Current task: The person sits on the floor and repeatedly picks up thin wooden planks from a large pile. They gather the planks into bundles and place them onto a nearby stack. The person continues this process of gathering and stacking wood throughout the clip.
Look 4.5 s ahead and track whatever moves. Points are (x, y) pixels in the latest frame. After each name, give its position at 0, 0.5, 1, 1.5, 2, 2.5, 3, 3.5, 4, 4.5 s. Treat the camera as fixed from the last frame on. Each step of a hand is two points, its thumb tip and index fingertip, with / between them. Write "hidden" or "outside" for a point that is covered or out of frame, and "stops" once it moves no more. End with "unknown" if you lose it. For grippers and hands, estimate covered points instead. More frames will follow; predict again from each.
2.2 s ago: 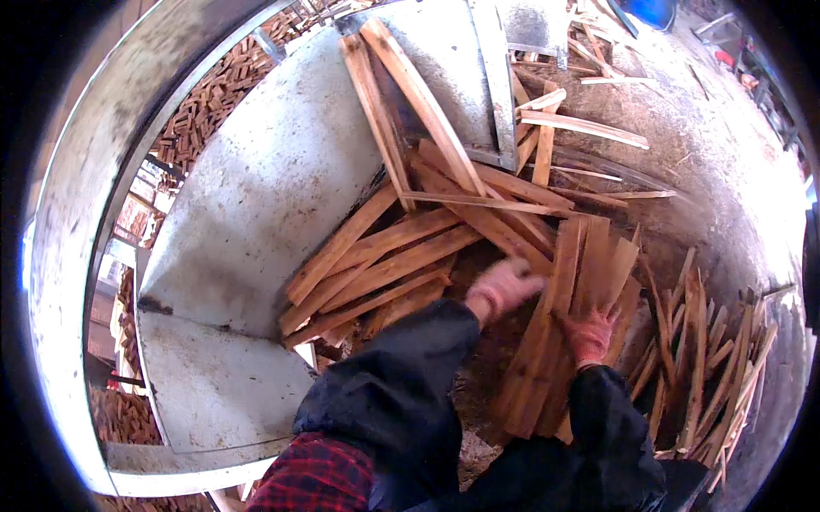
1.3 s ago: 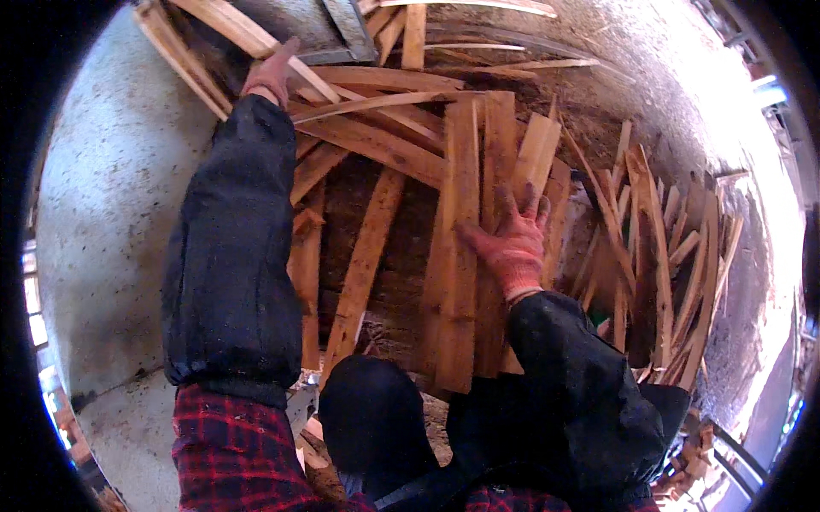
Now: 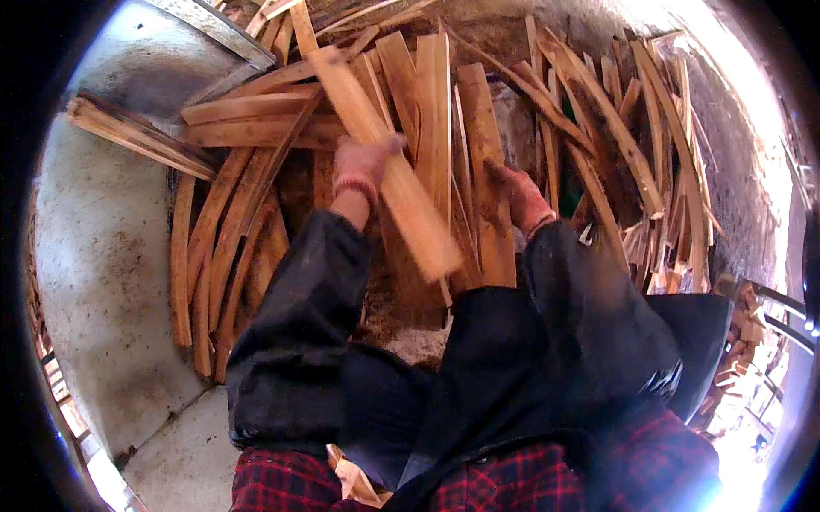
bundle of wooden planks: (433, 173) (433, 170) (410, 180) (418, 176) (421, 172) (423, 177) (429, 172) (431, 181) (429, 182) (424, 187)
pale wide wooden plank: (384, 164) (384, 173) (373, 179) (382, 175) (385, 171) (381, 172) (383, 174) (376, 187) stops
thin wooden strip: hidden hidden (469, 89) (469, 89) (469, 89) (469, 89) (456, 126) (569, 140) (535, 121) (535, 121)
left hand: (409, 144)/(378, 143) (368, 161)/(392, 166) (355, 169)/(374, 165) (357, 167)/(388, 175) (357, 163)/(389, 171) (356, 161)/(390, 168) (357, 163)/(392, 173) (358, 167)/(389, 172) stops
right hand: (499, 163)/(485, 171) (503, 144)/(477, 153) (472, 162)/(496, 157) (449, 135)/(469, 106) (445, 131)/(460, 109) (434, 144)/(436, 118) (425, 131)/(446, 111) (560, 111)/(579, 101) (508, 181)/(505, 172) (490, 168)/(474, 174)

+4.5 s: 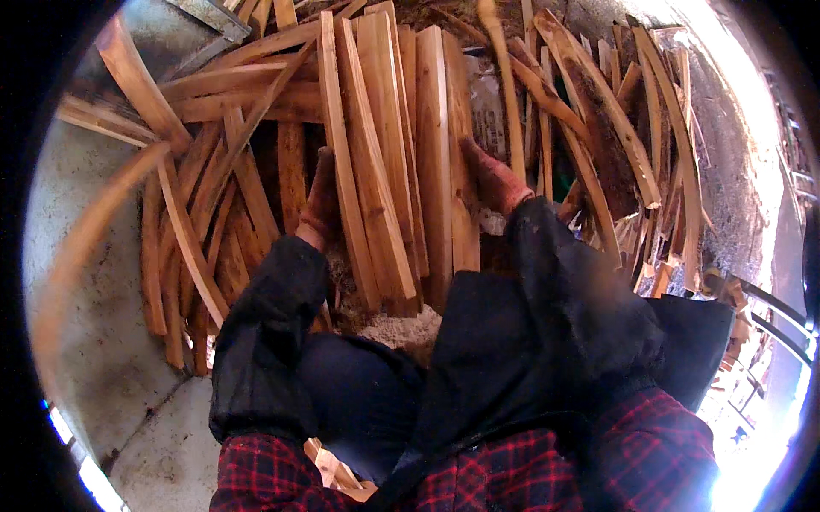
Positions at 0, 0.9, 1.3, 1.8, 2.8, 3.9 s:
bundle of wooden planks: (397, 164) (465, 297) outside hidden (668, 465) hidden
pale wide wooden plank: (343, 164) (412, 288) outside hidden hidden hidden
left hand: (321, 147)/(360, 148) (379, 283)/(407, 281) outside unknown
right hand: (470, 145)/(452, 151) (550, 280)/(494, 281) (694, 505)/(637, 499) unknown

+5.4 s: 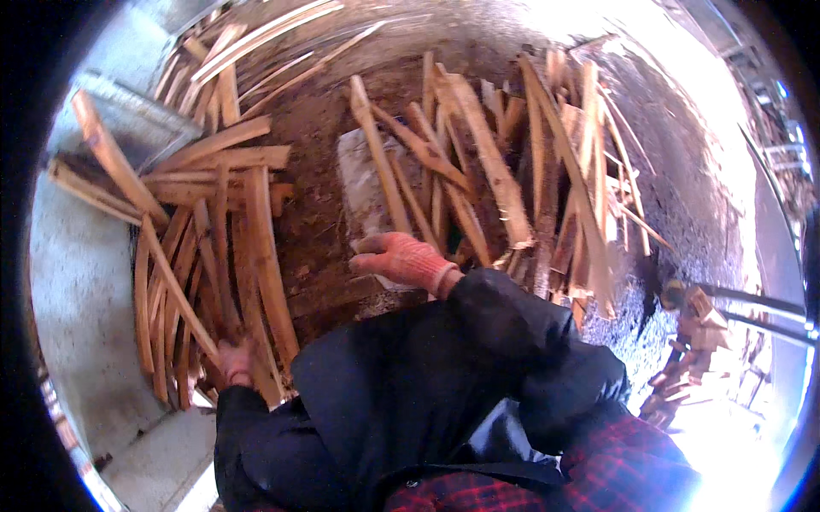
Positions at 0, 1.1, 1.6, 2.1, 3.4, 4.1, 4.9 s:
long brown wooden plank: (266, 262) (291, 268) (298, 253) (372, 224) (367, 217) (373, 216) (365, 221)
flat brown wooden plank: (246, 282) (246, 282) (246, 282) (246, 282) (336, 223) (338, 213) (339, 227)
wooden plank with dark bark: (215, 195) (215, 195) (215, 195) (215, 195) (215, 195) (235, 185) (310, 241)
left hand: (251, 340)/(232, 338) (305, 303)/(270, 285) (314, 303)/(289, 291) (314, 285)/(275, 270) (334, 217)/(307, 216) (242, 172)/(249, 171) (336, 263)/(335, 259)
right hand: (359, 266)/(365, 253) (588, 198)/(602, 155) (537, 210)/(548, 166) (364, 246)/(366, 245) (352, 262)/(373, 241) (358, 272)/(374, 259) (361, 254)/(375, 240)

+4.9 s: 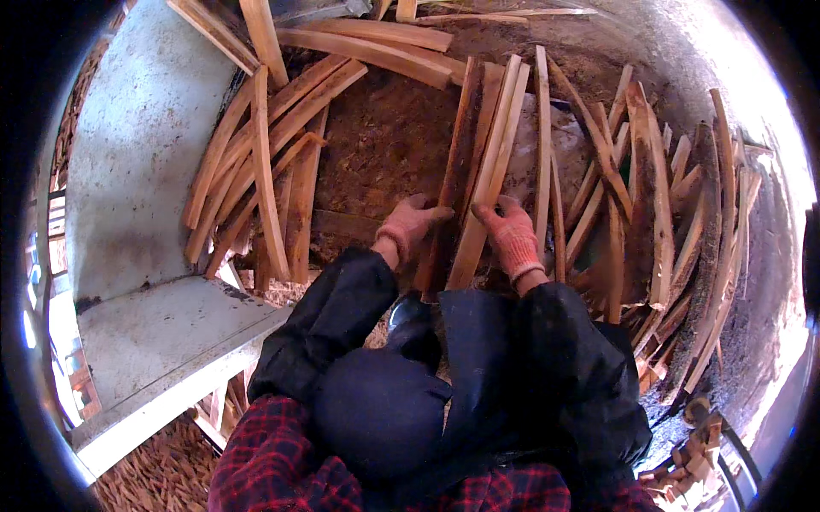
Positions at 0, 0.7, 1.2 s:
long brown wooden plank: (493, 177) (501, 150) (496, 170)
flat brown wooden plank: (482, 173) (448, 159) (448, 159)
wooden plank with dark bark: (454, 173) (490, 156) (686, 194)
narrow wooden slat: (264, 173) (264, 173) (266, 133)
left hand: (453, 206)/(449, 201) (492, 236)/(495, 214) (302, 200)/(273, 196)
right hand: (481, 209)/(497, 202) (494, 196)/(493, 192) (671, 188)/(695, 181)

